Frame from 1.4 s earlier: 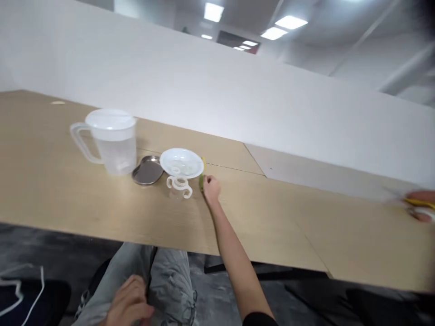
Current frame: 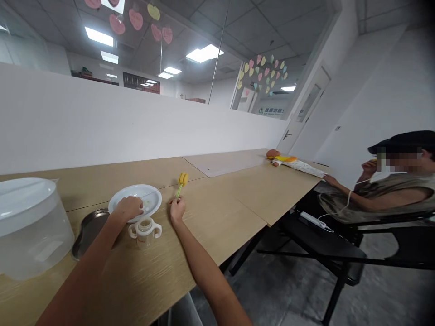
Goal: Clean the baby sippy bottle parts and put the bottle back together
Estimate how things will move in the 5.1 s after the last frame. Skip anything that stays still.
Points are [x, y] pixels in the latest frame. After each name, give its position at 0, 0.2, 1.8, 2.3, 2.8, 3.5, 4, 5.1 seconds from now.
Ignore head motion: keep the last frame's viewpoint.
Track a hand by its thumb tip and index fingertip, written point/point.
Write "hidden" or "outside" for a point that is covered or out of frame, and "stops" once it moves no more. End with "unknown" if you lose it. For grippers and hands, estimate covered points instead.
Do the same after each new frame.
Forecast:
yellow sponge brush with green handle: [181, 186] [179, 183] [173, 185] [172, 185] [176, 183] [147, 184] [146, 185] [152, 179]
clear spout with weighted straw: hidden hidden hidden [131, 206] [127, 193] [129, 173] [139, 172] [122, 193]
left hand: [140, 212]/[141, 208] [138, 214]/[139, 211] [127, 211]/[130, 204] [126, 211]/[126, 212] [130, 193]/[129, 193] [135, 180]/[127, 166] [132, 180]/[133, 165] [115, 195]/[120, 180]
right hand: [176, 196]/[174, 196] [174, 197]/[173, 196] [171, 196]/[168, 196] [171, 196]/[168, 197] [173, 194]/[171, 194] [161, 202]/[156, 195] [159, 201]/[156, 197] [162, 199]/[159, 193]

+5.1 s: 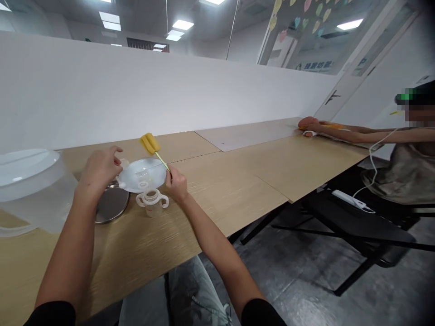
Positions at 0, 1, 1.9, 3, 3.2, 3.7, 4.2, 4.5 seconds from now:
yellow sponge brush with green handle: [156, 152] [153, 156] [151, 156] [156, 162] [155, 162] [154, 162] [147, 154] [128, 171]
clear spout with weighted straw: [123, 165] [107, 206] stops
clear dome bottle cap: [141, 174] [135, 173] [117, 136] [111, 194] [109, 196] [112, 198] [108, 193] [105, 192]
left hand: [117, 167]/[122, 152] [126, 177]/[131, 170] [119, 140]/[111, 131] [111, 197]/[109, 185] [111, 198]/[107, 187] [114, 200]/[111, 190] [120, 203]/[122, 193] [118, 203]/[120, 194]
right hand: [167, 172]/[164, 166] [165, 173]/[163, 168] [165, 174]/[162, 168] [170, 175]/[171, 179] [168, 176]/[170, 179] [167, 176]/[169, 178] [156, 171]/[156, 172] [140, 177]/[145, 182]

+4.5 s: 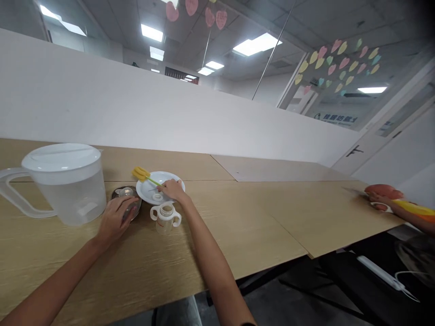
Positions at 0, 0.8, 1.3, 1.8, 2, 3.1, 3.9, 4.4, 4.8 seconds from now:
yellow sponge brush with green handle: [148, 178] [127, 179] [149, 172] [160, 185] [167, 177] [155, 177] [128, 170] [154, 161] [155, 198]
small clear silicone nipple: [159, 189] [143, 200] [131, 199] [130, 197] [129, 206] [129, 202] hidden hidden hidden
white screw collar ring: [157, 197] [157, 197] [157, 197] [157, 197] [157, 197] [158, 197] [139, 202] [131, 201] [132, 202]
left hand: [134, 208]/[138, 200] [135, 209]/[133, 194] [134, 206]/[122, 195] [130, 204]/[128, 200] [132, 207]/[134, 202] [132, 208]/[137, 204] [145, 211]/[133, 189] [139, 203]/[123, 182] [140, 206]/[125, 184]
right hand: [158, 186]/[160, 193] [144, 190]/[146, 198] [165, 184]/[167, 192] [178, 189]/[194, 186] [181, 183]/[196, 181] [158, 194]/[163, 189] [145, 197]/[152, 193] [166, 176]/[167, 178] [175, 194]/[186, 198]

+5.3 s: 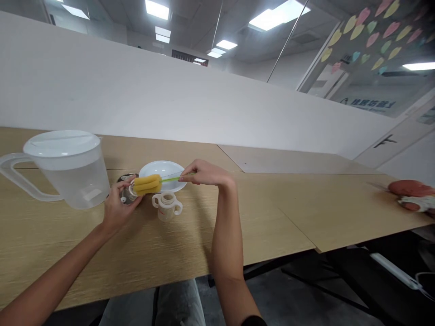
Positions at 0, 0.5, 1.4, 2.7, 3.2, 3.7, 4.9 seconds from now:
yellow sponge brush with green handle: [160, 182] [161, 177] [179, 162] [191, 181] [197, 174] [203, 168] [182, 150]
clear sippy bottle with white handles: [167, 206] [167, 206] [167, 206] [167, 206] [167, 206] [167, 204] [156, 143]
left hand: [143, 193]/[130, 184] [139, 192]/[129, 176] [135, 196]/[133, 179] [142, 195]/[142, 184] [149, 200]/[147, 187] [170, 208]/[166, 194] [164, 148]/[162, 135]
right hand: [180, 180]/[187, 187] [179, 177]/[180, 185] [193, 166]/[193, 173] [192, 170]/[192, 170] unknown

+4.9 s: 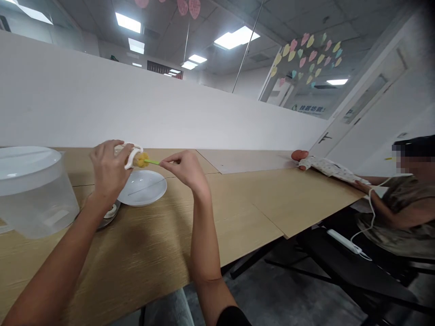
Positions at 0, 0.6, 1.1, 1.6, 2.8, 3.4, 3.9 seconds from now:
yellow sponge brush with green handle: [149, 162] [183, 154] [173, 182] [175, 195] hidden [168, 196] [168, 196]
clear sippy bottle with white handles: [127, 156] [114, 160] [137, 176] [145, 214] [143, 221] stops
clear spout with weighted straw: [94, 214] [94, 214] [94, 214] [94, 214] [94, 214] [92, 213] [108, 175]
thin wire straw brush: [144, 188] [144, 188] [144, 188] [144, 188] [138, 181] [134, 177] [158, 156]
left hand: [136, 160]/[133, 147] [118, 163]/[126, 156] [144, 178]/[132, 165] [144, 220]/[149, 208] unknown
right hand: [159, 163]/[158, 166] [193, 159]/[193, 161] [177, 187]/[177, 185] [172, 194]/[174, 194] [138, 175]/[137, 180] [141, 167]/[137, 170] [167, 140]/[161, 149]

